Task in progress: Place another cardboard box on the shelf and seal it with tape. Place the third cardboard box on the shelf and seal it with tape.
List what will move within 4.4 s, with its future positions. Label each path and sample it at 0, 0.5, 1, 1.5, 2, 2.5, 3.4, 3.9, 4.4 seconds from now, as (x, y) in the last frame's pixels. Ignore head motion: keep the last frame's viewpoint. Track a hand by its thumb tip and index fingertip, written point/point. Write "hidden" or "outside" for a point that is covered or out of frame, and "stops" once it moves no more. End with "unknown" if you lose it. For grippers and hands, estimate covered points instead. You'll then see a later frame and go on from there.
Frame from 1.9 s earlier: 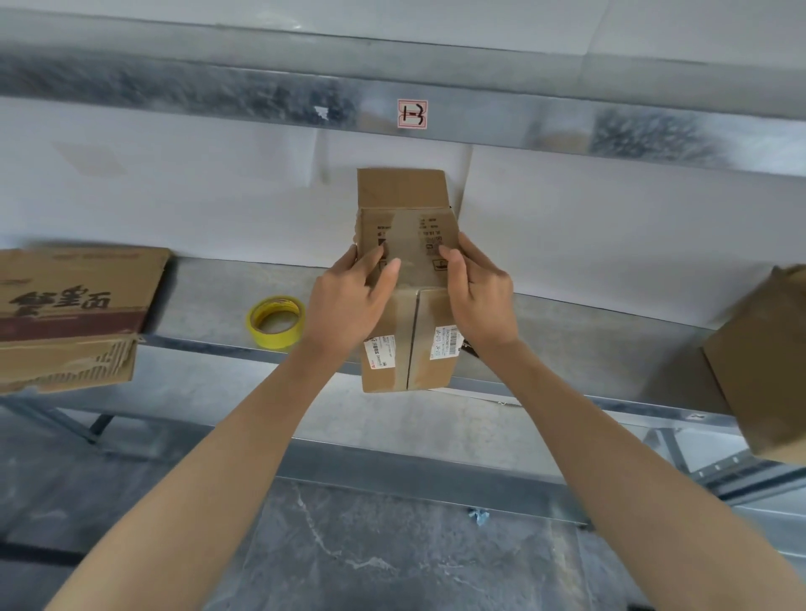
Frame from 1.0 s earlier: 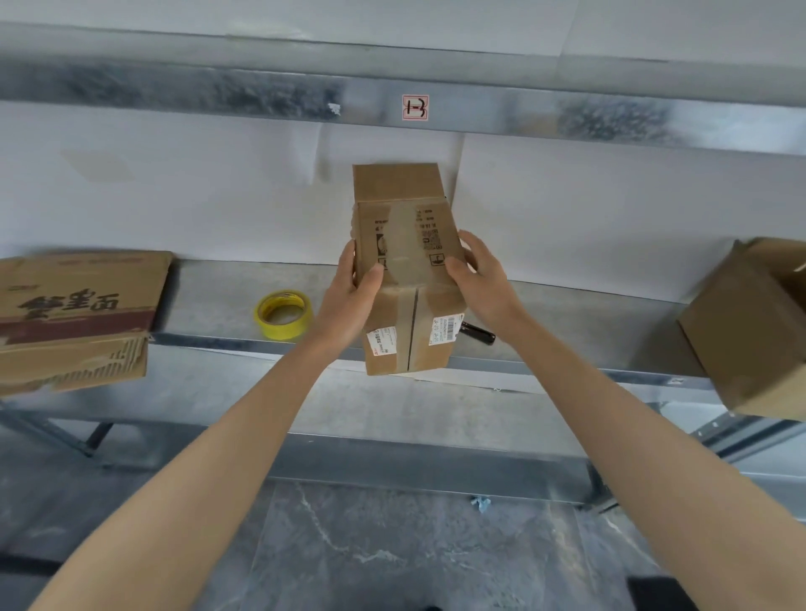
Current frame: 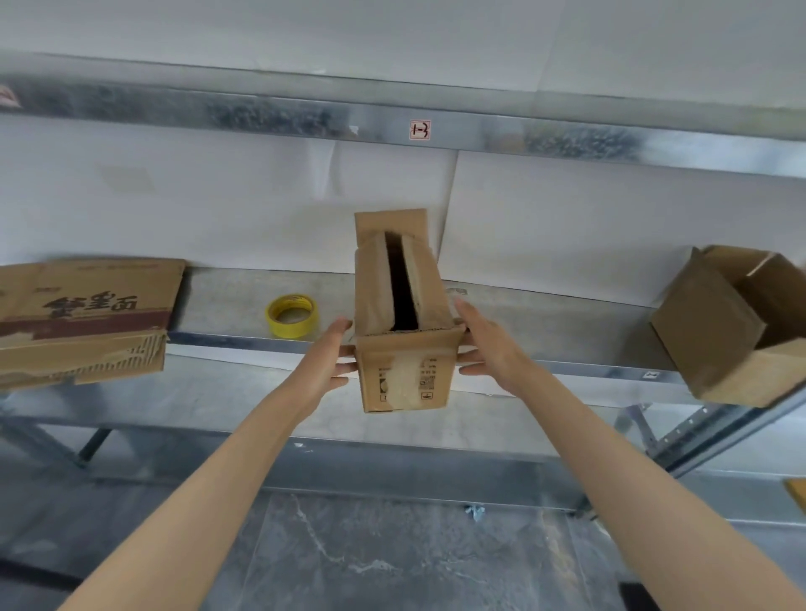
small brown cardboard box: (403, 321) (396, 318) (403, 323) (409, 322) (493, 304) (573, 327) (638, 318) (680, 312) (680, 312)
left hand: (346, 313)/(362, 321) (406, 346)/(372, 302) (363, 308)/(351, 255) (337, 282)/(341, 255) (488, 283)/(482, 246) (631, 300)/(614, 266) (632, 268)/(615, 242) (320, 267)/(317, 251) outside
right hand: (451, 299)/(439, 325) (404, 349)/(428, 303) (474, 311)/(463, 269) (490, 307)/(479, 275) (632, 307)/(621, 272) (770, 323)/(739, 283) (755, 267)/(756, 228) (422, 254)/(430, 227) (143, 295)/(156, 273)

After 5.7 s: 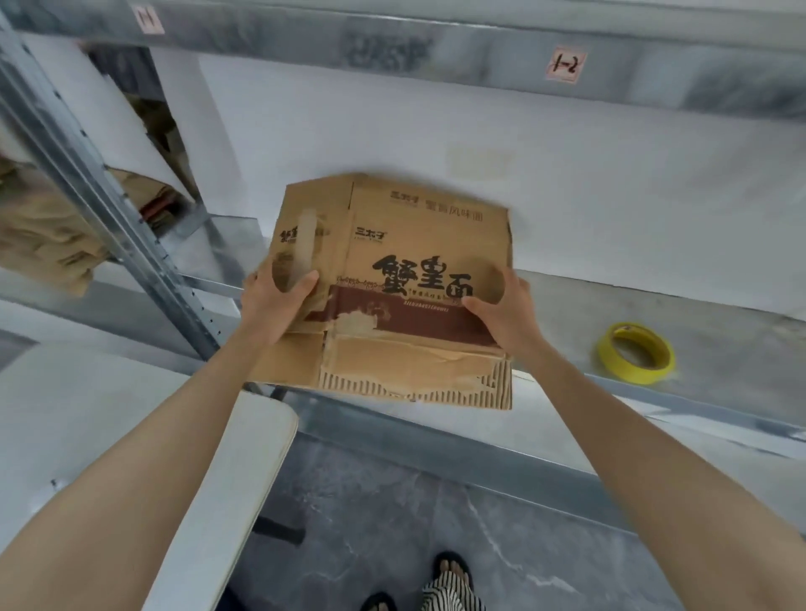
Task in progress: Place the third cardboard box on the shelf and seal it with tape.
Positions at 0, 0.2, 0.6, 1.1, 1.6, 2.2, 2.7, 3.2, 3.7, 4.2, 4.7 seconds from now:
printed cardboard box with maroon stripe: (390, 292) (420, 285) (568, 317) outside outside outside outside outside outside outside outside
left hand: (319, 270)/(281, 256) (352, 251)/(318, 244) (522, 302)/(457, 250) outside outside outside outside outside outside (796, 267)/(771, 216) (791, 274)/(766, 220)
right hand: (464, 294)/(495, 261) (501, 301)/(545, 262) (648, 345)/(709, 288) outside outside outside outside outside outside outside outside

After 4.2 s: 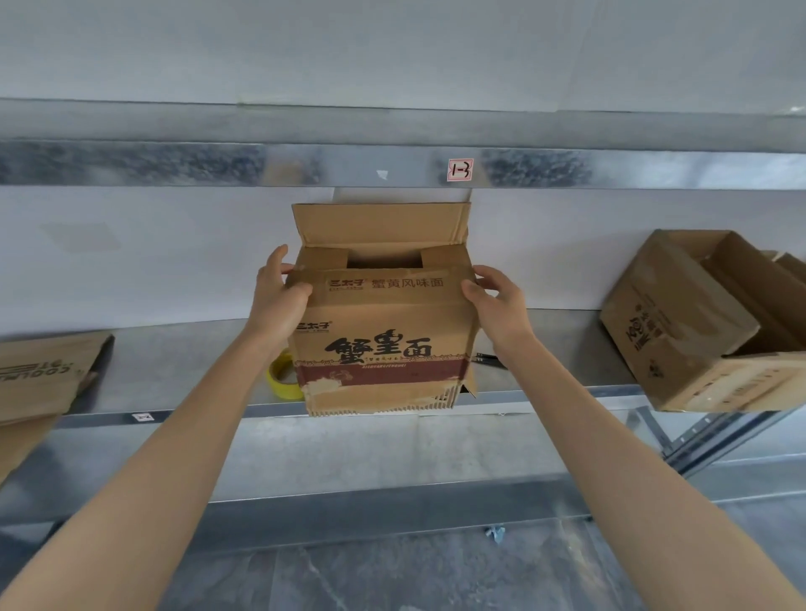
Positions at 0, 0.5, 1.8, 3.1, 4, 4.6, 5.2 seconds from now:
printed cardboard box with maroon stripe: (384, 325) (383, 325) (390, 318) (410, 346) (402, 340) (410, 343) (415, 341)
yellow tape roll: (288, 375) (288, 375) (288, 375) (288, 375) (288, 368) (346, 281) (369, 283)
left hand: (303, 279)/(284, 243) (311, 284)/(289, 246) (350, 267)/(320, 213) (361, 298)/(344, 279) (284, 385)/(292, 370) (350, 309)/(353, 295) (378, 307)/(381, 298)
right hand: (469, 277)/(472, 265) (471, 289)/(469, 273) (483, 284)/(500, 266) (449, 299)/(450, 282) (375, 304)/(371, 286) (399, 294)/(386, 265) (401, 288)/(396, 274)

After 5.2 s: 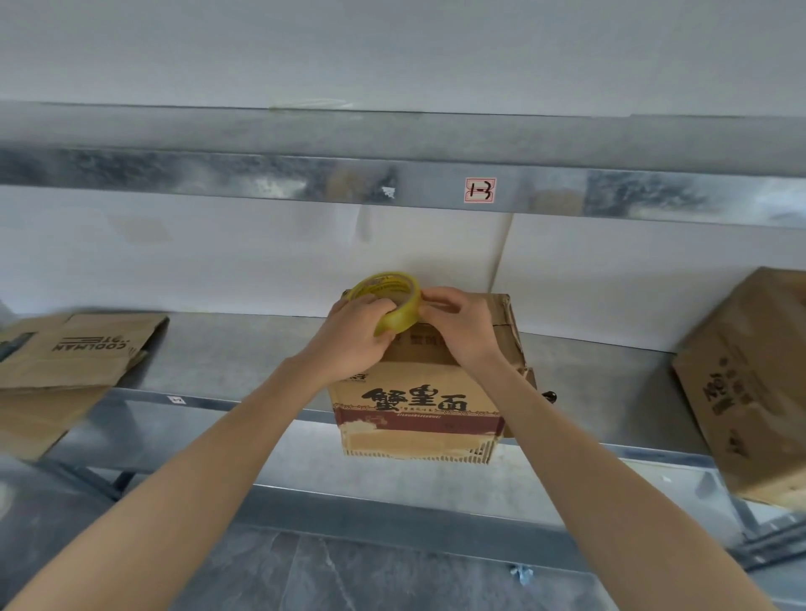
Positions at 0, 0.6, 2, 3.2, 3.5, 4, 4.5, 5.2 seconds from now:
yellow tape roll: (384, 302) (386, 291) (378, 329) (390, 333) (394, 335) (395, 339) (393, 342) (400, 349)
left hand: (391, 330)/(397, 319) (385, 307)/(395, 294) (357, 321)/(364, 331) (387, 334)/(383, 321) (373, 334)/(382, 320) (382, 345)/(387, 323) (385, 348)/(383, 327) (367, 351)/(375, 338)
right hand: (420, 311)/(417, 295) (443, 304)/(437, 301) (406, 319)/(390, 295) (397, 328)/(394, 327) (399, 328)/(395, 328) (400, 329)/(395, 329) (397, 333)/(392, 334) (397, 340)/(393, 338)

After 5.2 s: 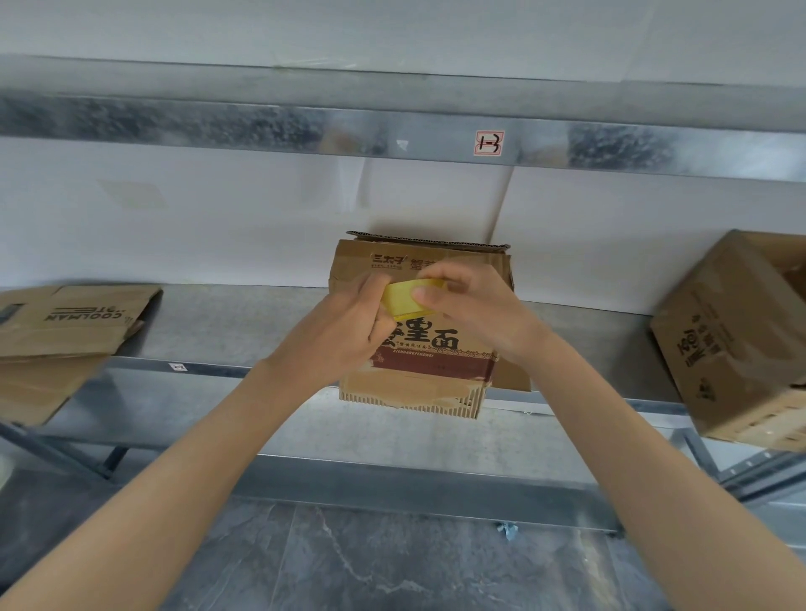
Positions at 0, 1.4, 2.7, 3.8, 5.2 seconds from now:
yellow tape roll: (411, 299) (379, 272) (373, 279) (386, 234) (421, 253)
left hand: (380, 300)/(385, 289) (394, 287)/(390, 288) (406, 286)/(376, 293) (395, 202)/(368, 230) (452, 227)/(420, 238)
right hand: (410, 287)/(405, 286) (404, 279)/(399, 267) (396, 280)/(399, 270) (500, 226)/(504, 226) (524, 283)/(522, 283)

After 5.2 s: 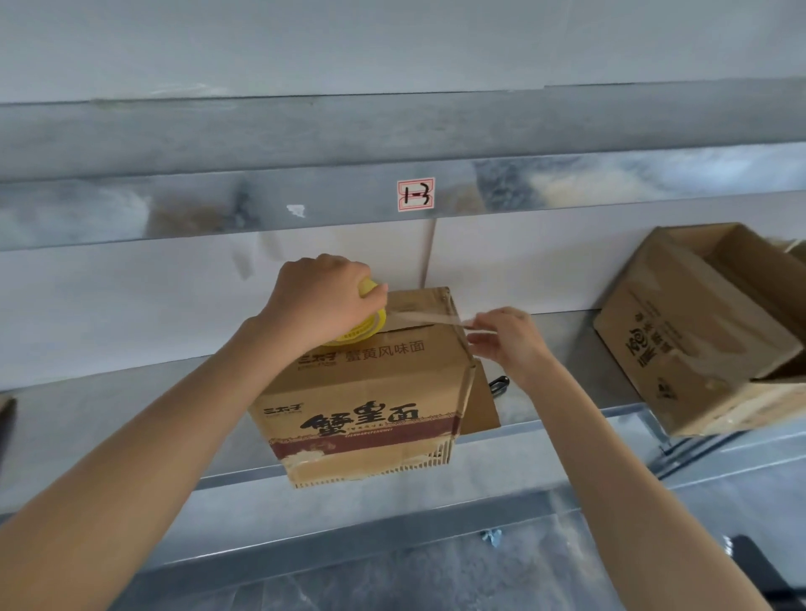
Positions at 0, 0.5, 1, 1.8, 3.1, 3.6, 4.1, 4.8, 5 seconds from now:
printed cardboard box with maroon stripe: (368, 391) (368, 391) (361, 391) (364, 388) (366, 387) (367, 388) (346, 408) (366, 405) (354, 419)
yellow tape roll: (351, 315) (358, 314) (347, 304) (263, 319) (241, 376) (242, 382) (196, 440) (274, 560) (293, 591)
left hand: (383, 277)/(347, 297) (381, 279)/(348, 300) (360, 264)/(348, 284) (258, 266)/(221, 313) (244, 339)/(218, 380) (239, 340)/(222, 387) (206, 388)/(179, 446) (271, 530)/(265, 555) (307, 552)/(303, 574)
right hand: (475, 318)/(472, 319) (451, 332)/(447, 337) (368, 338)/(382, 284) (359, 351)/(382, 283) (347, 397)/(355, 319) (397, 391)/(432, 312) (383, 388)/(392, 312) (308, 501)/(294, 411) (337, 494)/(298, 430)

